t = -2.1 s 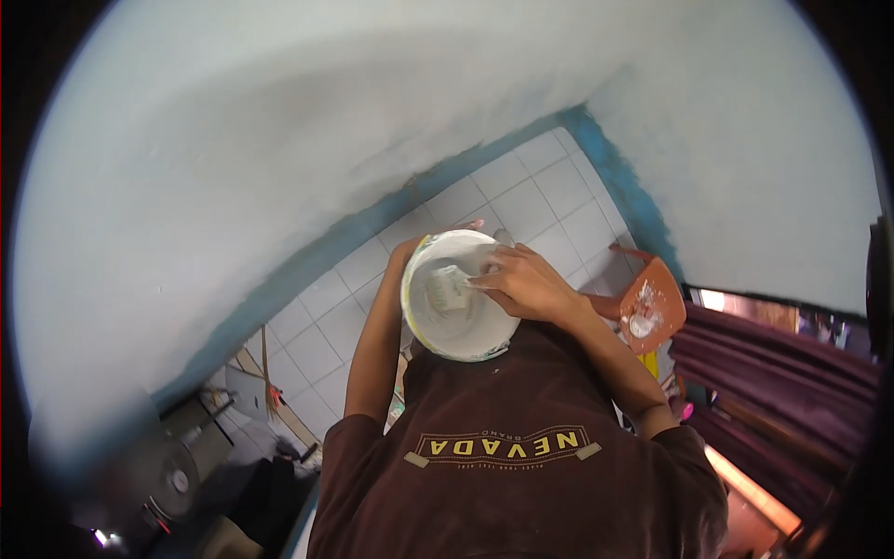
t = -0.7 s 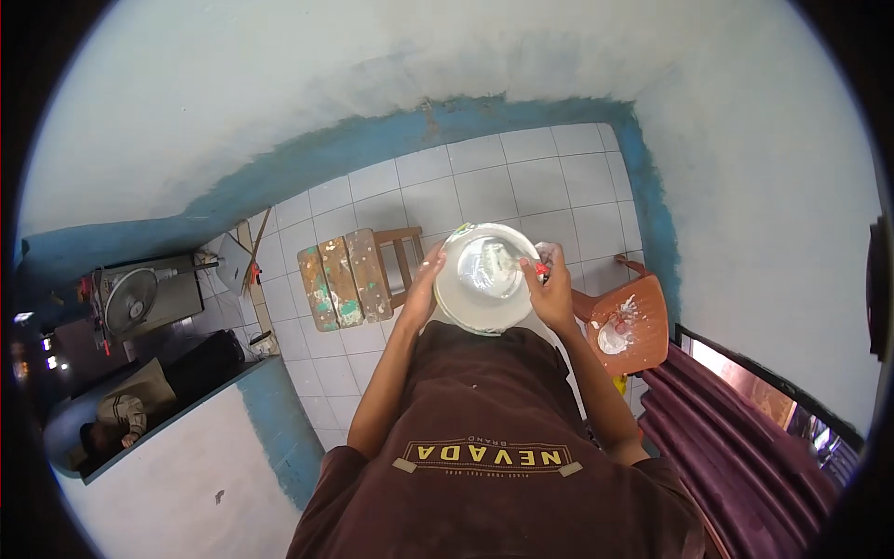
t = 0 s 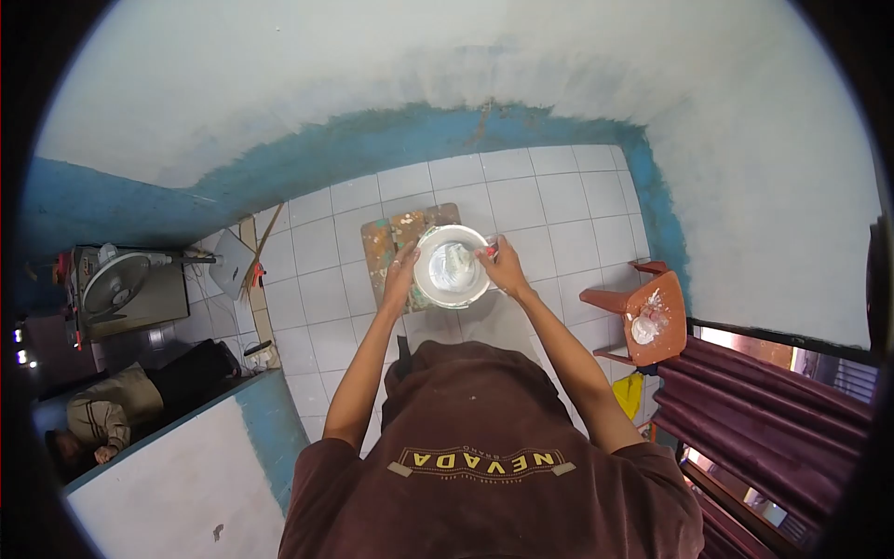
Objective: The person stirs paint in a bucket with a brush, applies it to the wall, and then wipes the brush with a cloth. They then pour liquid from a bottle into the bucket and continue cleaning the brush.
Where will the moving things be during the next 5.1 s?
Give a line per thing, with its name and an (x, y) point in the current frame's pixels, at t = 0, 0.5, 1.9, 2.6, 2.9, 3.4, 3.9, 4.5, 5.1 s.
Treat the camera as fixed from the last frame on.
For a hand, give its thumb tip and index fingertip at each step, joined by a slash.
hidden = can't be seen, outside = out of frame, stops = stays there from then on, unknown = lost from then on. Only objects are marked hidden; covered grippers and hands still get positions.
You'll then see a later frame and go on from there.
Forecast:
white paint bucket: (453, 266) (427, 270) stops
paintbrush with red-tipped handle: (467, 260) (443, 264) hidden hidden hidden hidden hidden hidden (437, 263)
plastic bag of white paint: (644, 331) (644, 331) (644, 331) (644, 331) (644, 330) (646, 330) (658, 330) (703, 383) (634, 453)
left hand: (417, 250)/(412, 245) (386, 269)/(387, 261) (566, 342)/(556, 343) (655, 351)/(655, 341) (648, 344)/(645, 329) (649, 342)/(643, 330) (653, 348)/(652, 335) (692, 402)/(701, 371) (642, 452)/(630, 430)
right hand: (478, 250)/(489, 244) (454, 271)/(465, 259) (646, 388)/(643, 386) (663, 347)/(659, 350) (646, 330)/(646, 331) (645, 332)/(644, 331) (667, 337)/(663, 338) (716, 386)/(713, 388) (657, 457)/(655, 458)

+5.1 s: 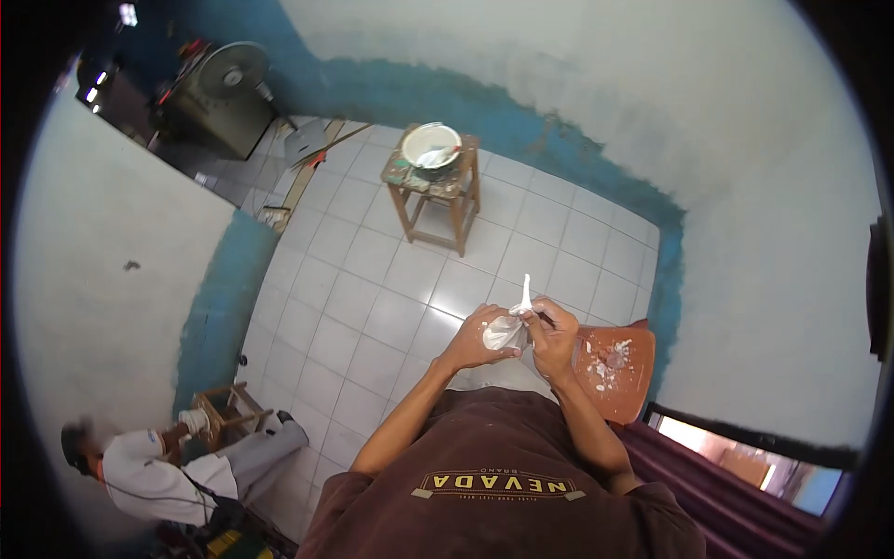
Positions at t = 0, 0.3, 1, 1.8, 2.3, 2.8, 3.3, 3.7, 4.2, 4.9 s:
plastic bag of white paint: (504, 327) (451, 272) (420, 173) (413, 171) (421, 168) (421, 170) (420, 158) stops
left hand: (518, 356)/(514, 311) (475, 303)/(470, 271) (426, 164)/(434, 183) (414, 146)/(413, 161) (418, 138)/(420, 151) (421, 146)/(418, 163) (419, 139)/(414, 154) stops
right hand: (525, 310)/(522, 313) (451, 240)/(448, 244) (428, 131)/(423, 139) (426, 153)/(426, 162) (431, 154)/(434, 166) (423, 150)/(427, 164) (424, 139)/(424, 150) (424, 142)/(421, 151) (421, 134)/(420, 144) (416, 143)/(418, 149)

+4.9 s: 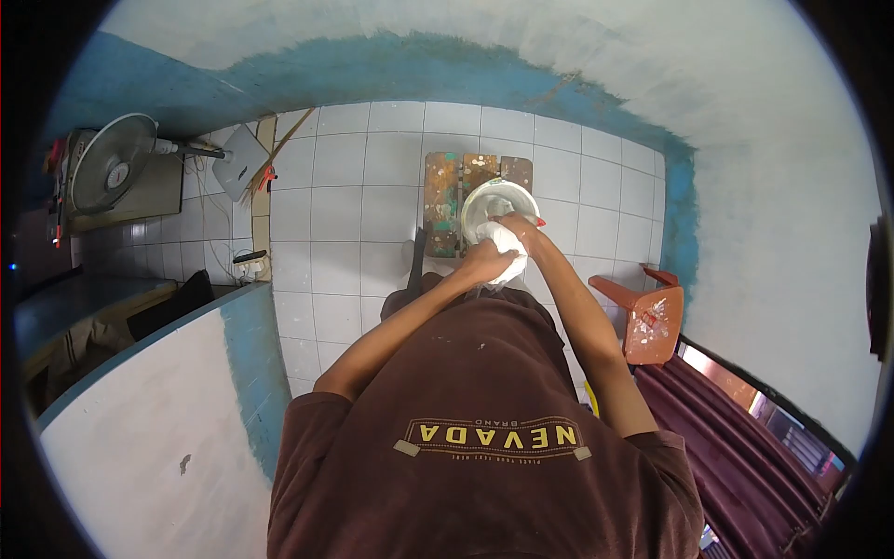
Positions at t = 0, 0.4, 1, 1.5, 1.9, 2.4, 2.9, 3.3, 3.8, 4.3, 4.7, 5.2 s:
plastic bag of white paint: (503, 256) (499, 256) (490, 259) (490, 253) (492, 252) (485, 273) (496, 276) (491, 272) (485, 269) (479, 267) (490, 271) (490, 274)
left hand: (515, 255)/(498, 257) (510, 255)/(496, 257) (501, 261)/(486, 264) (500, 258)/(485, 258) (502, 258)/(487, 259) (490, 282)/(480, 276) (501, 287)/(492, 282) (496, 284)/(487, 279) (491, 276)/(483, 272) (486, 274)/(479, 270) (492, 280)/(487, 276) (492, 282)/(486, 277)
right hand: (488, 230)/(486, 229) (490, 221)/(486, 228) (483, 220)/(478, 231) (486, 213)/(478, 222) (491, 212)/(481, 222) (492, 239)/(480, 245) (504, 243)/(492, 250) (502, 241)/(490, 248) (496, 236)/(483, 241) (489, 236)/(476, 239) (503, 239)/(489, 242) (504, 242)/(490, 244)

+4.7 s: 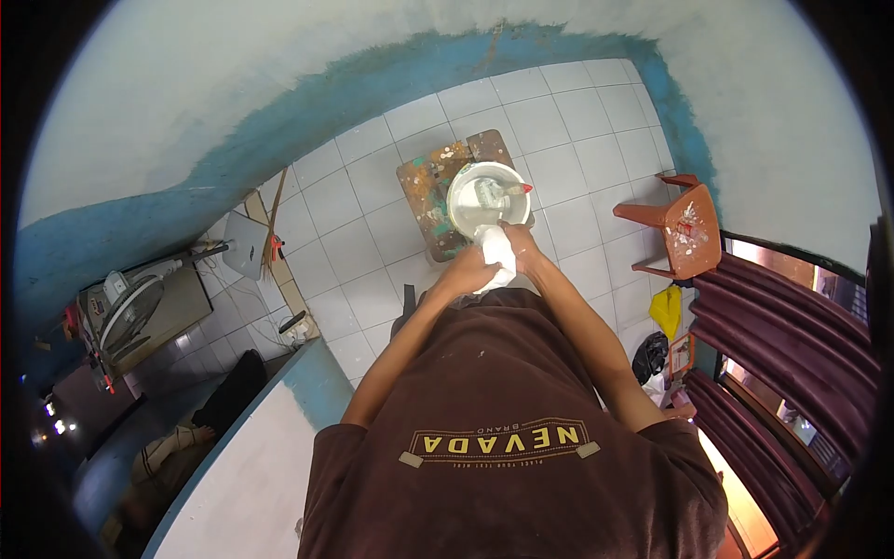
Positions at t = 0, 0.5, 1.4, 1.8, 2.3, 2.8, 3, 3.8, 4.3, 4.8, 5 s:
plastic bag of white paint: (496, 257) (497, 259) (485, 258) (485, 260) (487, 260) (479, 259) (479, 259) (463, 262) stops
left hand: (498, 266)/(493, 263) (499, 268)/(493, 265) (489, 268)/(481, 265) (487, 271)/(481, 269) (493, 271)/(483, 268) (486, 270)/(477, 271) (485, 271)/(477, 271) (468, 280)/(462, 275) (466, 282)/(458, 271) (466, 280)/(457, 265) (468, 279)/(460, 262)
right hand: (497, 220)/(486, 228) (500, 222)/(488, 229) (491, 221)/(479, 230) (490, 224)/(479, 230) (488, 223)/(478, 231) (470, 222)/(465, 233) (472, 223)/(467, 234) (465, 226)/(460, 236) (469, 220)/(461, 227) stops

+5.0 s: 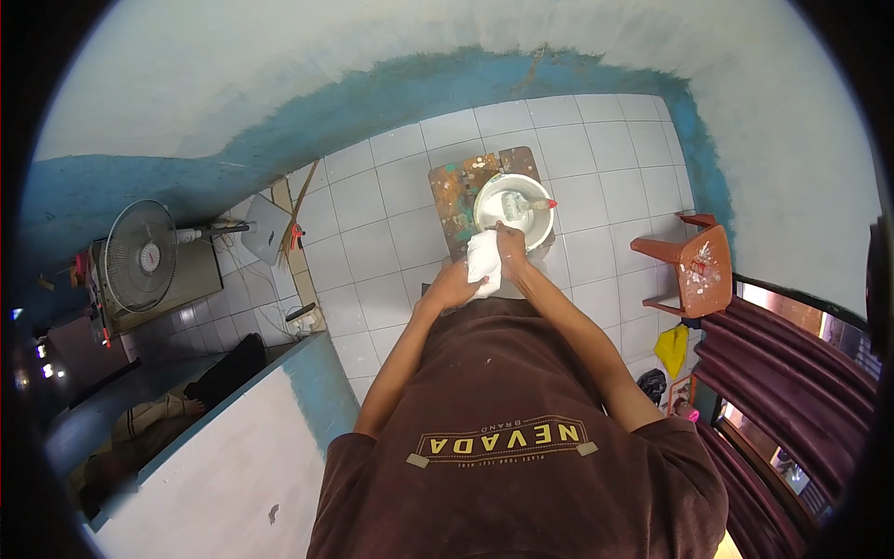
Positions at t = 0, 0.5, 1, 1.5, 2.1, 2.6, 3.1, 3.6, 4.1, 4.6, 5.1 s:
plastic bag of white paint: (483, 263) (483, 256) (484, 245) (501, 214) (601, 208) (690, 250) (701, 332) (728, 344) (727, 310) (700, 291) (700, 290)
left hand: (486, 281)/(481, 265) (489, 277)/(480, 260) (490, 268)/(481, 241) (475, 239)/(482, 212) (587, 221)/(593, 190) (683, 265)/(697, 246) (697, 345)/(705, 328) (727, 357)/(735, 344) (720, 316)/(726, 308) (695, 302)/(696, 296) (696, 302)/(699, 293)
right hand: (497, 221)/(485, 229) (498, 216)/(487, 223) (499, 204)/(494, 212) (537, 175)/(531, 180) (648, 179)/(635, 184) (723, 231)/(716, 229) (729, 317)/(723, 316) (747, 338)/(744, 335) (743, 306)/(743, 303) (712, 293)/(710, 291) (707, 294)/(709, 289)

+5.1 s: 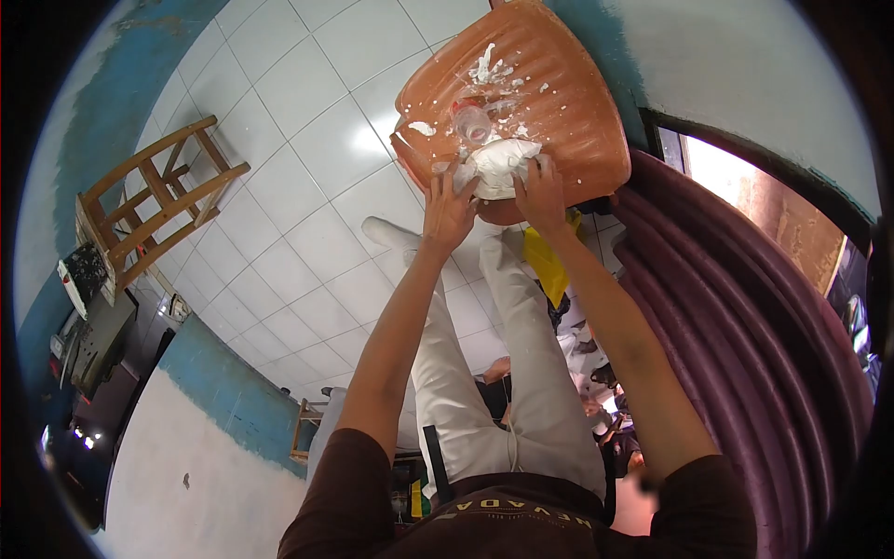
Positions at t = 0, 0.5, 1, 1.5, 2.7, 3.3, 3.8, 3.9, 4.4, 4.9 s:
clear plastic bottle with red label: (471, 122) (473, 125) (252, 281) (117, 429) (74, 299) (81, 297) stops
left hand: (473, 203)/(480, 179) (435, 180)/(430, 148) (246, 318)/(197, 273) (141, 471)/(112, 451) (61, 328)/(67, 313) (67, 318)/(78, 304) stops
right hand: (515, 176)/(526, 161) (461, 147)/(476, 102) (187, 372)/(137, 338) (114, 499)/(83, 483) (63, 334)/(53, 307) (70, 333)/(59, 305) stops

